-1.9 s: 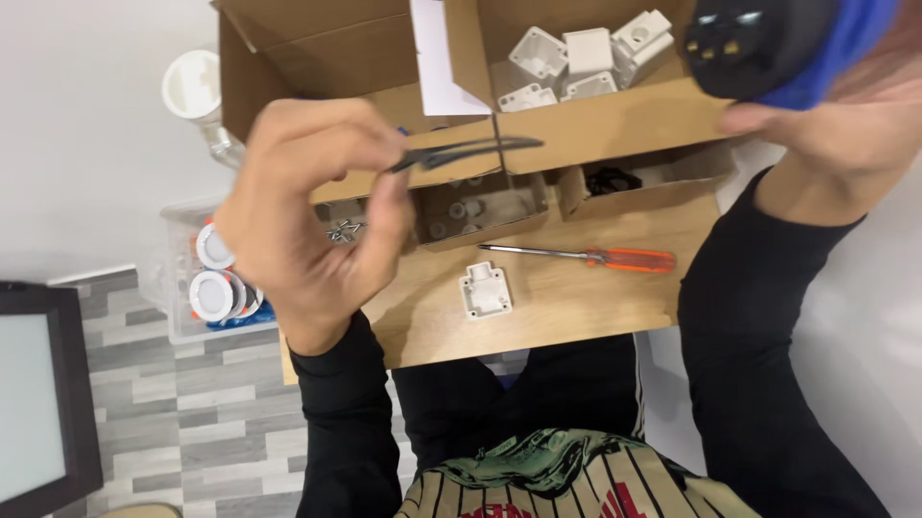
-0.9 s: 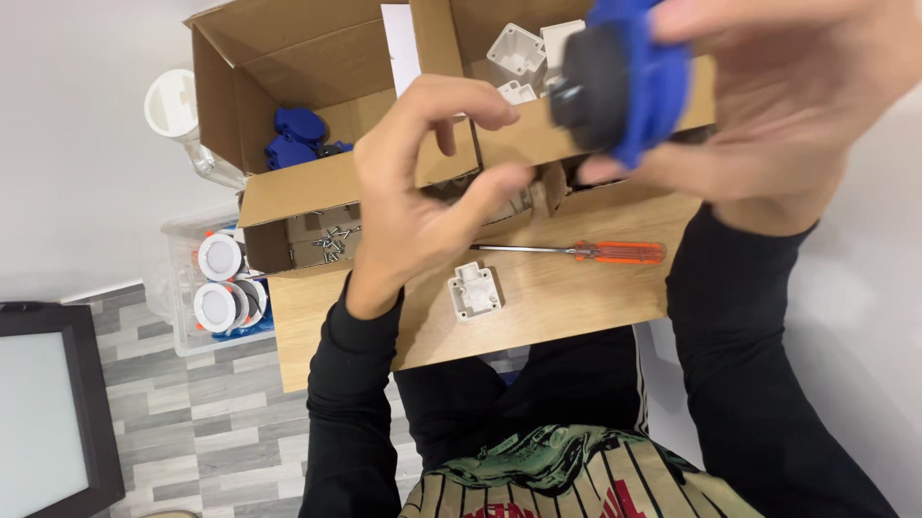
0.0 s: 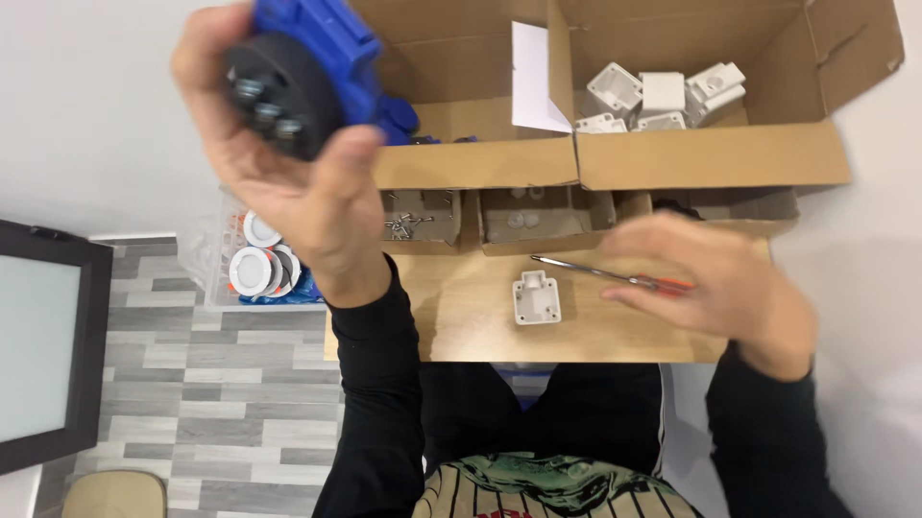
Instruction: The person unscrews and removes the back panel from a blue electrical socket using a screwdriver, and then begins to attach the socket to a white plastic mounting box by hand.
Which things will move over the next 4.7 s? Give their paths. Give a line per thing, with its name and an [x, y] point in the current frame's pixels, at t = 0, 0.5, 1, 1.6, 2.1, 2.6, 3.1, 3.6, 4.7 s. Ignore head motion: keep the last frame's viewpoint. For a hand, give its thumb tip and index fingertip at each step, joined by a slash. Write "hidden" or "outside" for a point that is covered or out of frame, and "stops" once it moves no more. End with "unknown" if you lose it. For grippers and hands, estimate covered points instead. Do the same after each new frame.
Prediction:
blue socket with black back: [303, 79] [156, 145] [268, 136] [435, 169] [462, 187] [472, 189] [451, 177] [445, 176] [430, 185]
orange-handled screwdriver: [634, 281] [631, 279] [688, 276] [663, 196] [648, 183] [648, 178] [605, 178] [596, 185] [598, 200]
left hand: [367, 136]/[235, 29] [264, 211]/[148, 104] [338, 164]/[220, 63] [549, 204]/[431, 101] [527, 152]/[475, 120] [527, 152]/[494, 124] [496, 150]/[481, 134] [487, 150]/[471, 137] [497, 146]/[451, 130]
right hand: [608, 300]/[605, 253] [606, 289]/[608, 266] [678, 291]/[661, 267] [706, 186]/[677, 201] [678, 173]/[670, 190] [678, 173]/[678, 188] [658, 159]/[585, 167] [607, 194]/[566, 175] [671, 171]/[572, 194]

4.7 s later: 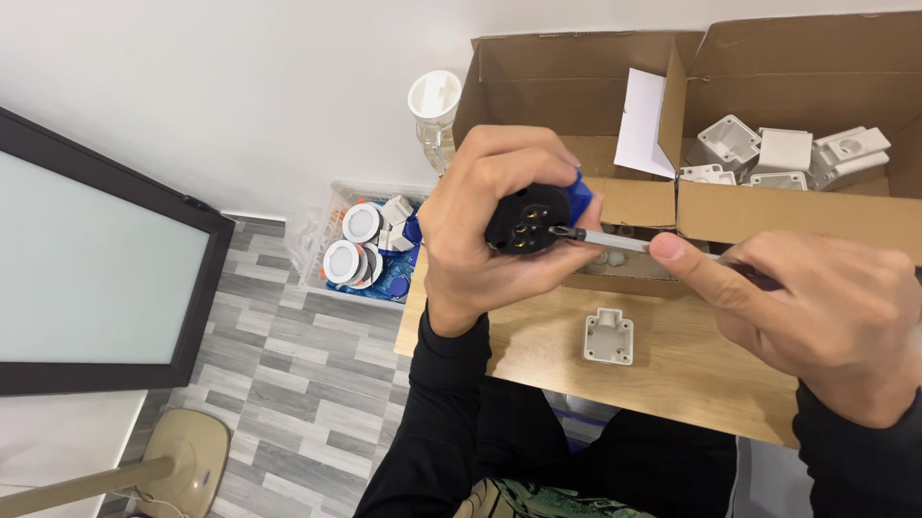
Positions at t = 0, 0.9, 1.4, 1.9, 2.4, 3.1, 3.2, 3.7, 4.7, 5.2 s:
blue socket with black back: [536, 217] [552, 202] [550, 215] [461, 210] [521, 229] [547, 206] [543, 206] [551, 189] [675, 173] [691, 173]
orange-handled screwdriver: [691, 255] [675, 240] [677, 249] [726, 261] [690, 278] [693, 257] [679, 251] [674, 235] [772, 272] [729, 240]
left hand: [603, 191]/[567, 173] [593, 178]/[581, 165] [591, 186]/[577, 174] [527, 182]/[482, 168] [583, 195]/[545, 188] [595, 189]/[572, 171] [591, 184]/[568, 168] [607, 173]/[579, 142] [653, 147]/[693, 139] [670, 129]/[726, 124]
right hand: [778, 238]/[666, 245] [691, 231]/[650, 215] [701, 241]/[650, 232] [782, 248]/[725, 257] [753, 278]/[669, 274] [732, 230]/[653, 242] [722, 228]/[642, 236] [688, 233]/[660, 207] [697, 258]/[780, 146] [659, 198]/[718, 130]

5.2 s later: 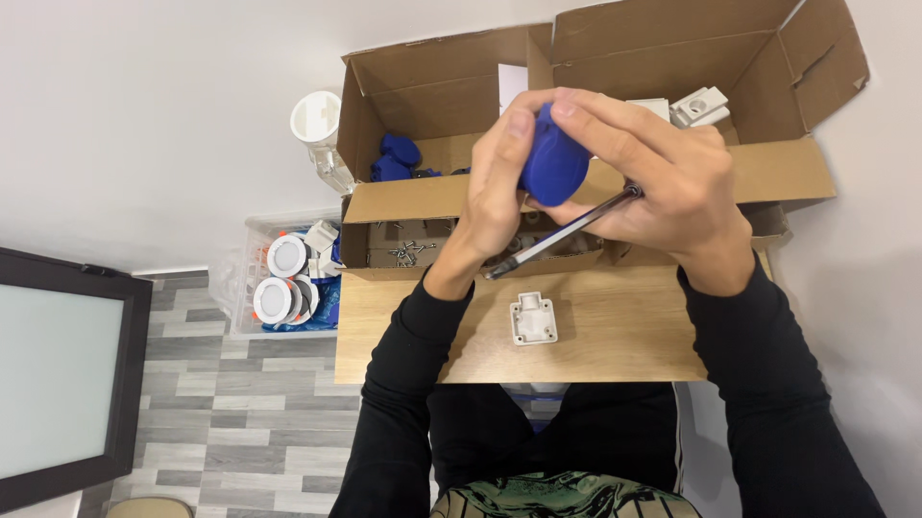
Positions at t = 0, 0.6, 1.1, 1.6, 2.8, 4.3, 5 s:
blue socket with black back: [553, 155] [557, 173] [559, 166] [544, 155] [518, 148] [546, 159] [546, 161]
orange-handled screwdriver: [598, 211] [741, 117] [710, 99] [595, 210] [662, 159] stops
left hand: [521, 119]/[576, 104] [522, 119]/[592, 164] [526, 113]/[591, 157] [501, 99]/[567, 118] [571, 176]/[520, 97] [579, 187]/[544, 110] [583, 190]/[542, 109]
right hand: [532, 184]/[563, 112] [644, 137]/[612, 153] [645, 102]/[629, 155] [523, 200]/[553, 131] [591, 144]/[592, 97] [587, 146]/[588, 117] [589, 148]/[590, 117]

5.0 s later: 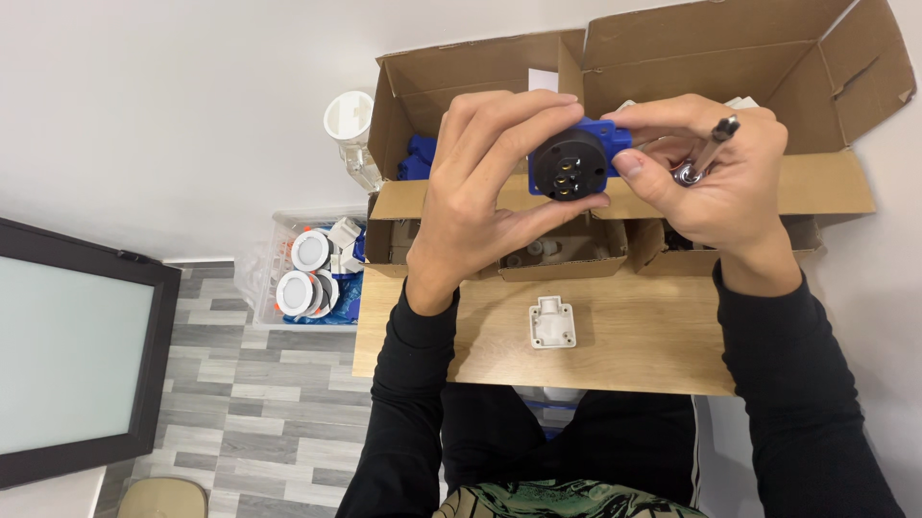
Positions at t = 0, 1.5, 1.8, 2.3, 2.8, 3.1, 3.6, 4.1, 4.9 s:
blue socket with black back: [575, 161] [437, 132] [463, 149] stops
orange-handled screwdriver: [699, 163] [559, 313] [569, 320] [585, 284] [651, 242] [680, 245] [689, 212] [701, 266] [682, 244]
white plastic mounting box: [552, 324] [552, 324] [547, 335] [535, 282] [600, 191] [587, 179] [600, 174] [589, 195] [600, 198]
left hand: [610, 192]/[573, 110] [443, 154]/[436, 107] [439, 122]/[439, 89] [472, 115]/[482, 95] [566, 190]/[598, 122] [562, 215]/[566, 107] [556, 203]/[570, 178] [569, 259]/[577, 105] [558, 210]/[587, 181]
right hand: [617, 151]/[620, 121] [558, 349]/[525, 315] [560, 375]/[536, 318] [562, 320]/[517, 263] [585, 227]/[615, 158] [591, 269]/[646, 143] [626, 226]/[646, 101] [598, 239]/[646, 147] [609, 255]/[641, 117]

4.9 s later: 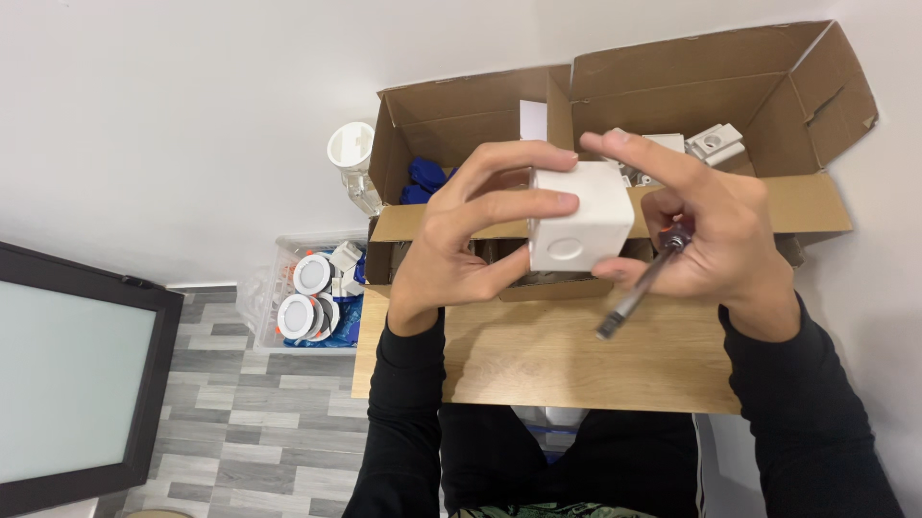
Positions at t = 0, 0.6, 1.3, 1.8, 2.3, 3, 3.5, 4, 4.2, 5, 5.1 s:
orange-handled screwdriver: [661, 259] [660, 285] [655, 252] [678, 275] [658, 286] [669, 232] [673, 252] [776, 86] [709, 110] [647, 162] [636, 179]
white plastic mounting box: [579, 216] [573, 218] [581, 207] [590, 215] [572, 214] [580, 204] [587, 183] [737, 66] [675, 101] [654, 154] [655, 155]
left hand: [544, 228]/[568, 201] [550, 254]/[560, 152] [541, 231]/[569, 230] [548, 282]/[552, 280] [562, 246]/[562, 162] [567, 225]/[567, 178] [584, 257]/[565, 145] [568, 253]/[550, 176] [568, 251]/[550, 182] [563, 250]/[546, 189] [565, 249]/[549, 189]
right hand: [594, 271]/[617, 144] [583, 248]/[601, 207] [592, 273]/[614, 139] [599, 276]/[621, 166] [589, 256]/[607, 195] [597, 244]/[612, 142] [597, 225]/[626, 135] [700, 94]/[766, 16] [652, 124]/[691, 48] [616, 172]/[624, 171] [618, 179]/[599, 181]

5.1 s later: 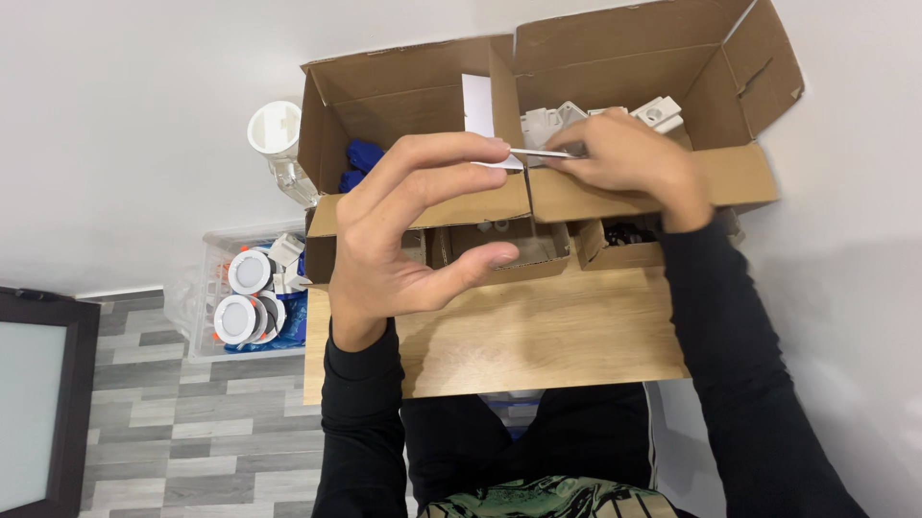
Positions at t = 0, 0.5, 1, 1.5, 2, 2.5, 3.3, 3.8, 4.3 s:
orange-handled screwdriver: [583, 155] [573, 155] [603, 141] [575, 253] [593, 317] [632, 300] stops
assembled white box with blue socket: hidden hidden hidden [289, 283] [289, 283] [290, 281] [384, 375] [532, 376] [535, 377]
left hand: [520, 241]/[498, 177] [515, 235]/[493, 174] [400, 219]/[378, 171] [206, 233]/[193, 231] [306, 273]/[282, 279] [307, 274]/[276, 282] [427, 393]/[358, 344] [532, 382]/[519, 334] [521, 345]/[528, 333]
right hand: [565, 156]/[547, 159] [569, 152]/[544, 161] [576, 154]/[575, 140] [595, 256]/[572, 248] [607, 315]/[585, 316] [633, 296]/[631, 299] [537, 368]/[531, 341] [519, 371]/[516, 318] [518, 376]/[515, 327]

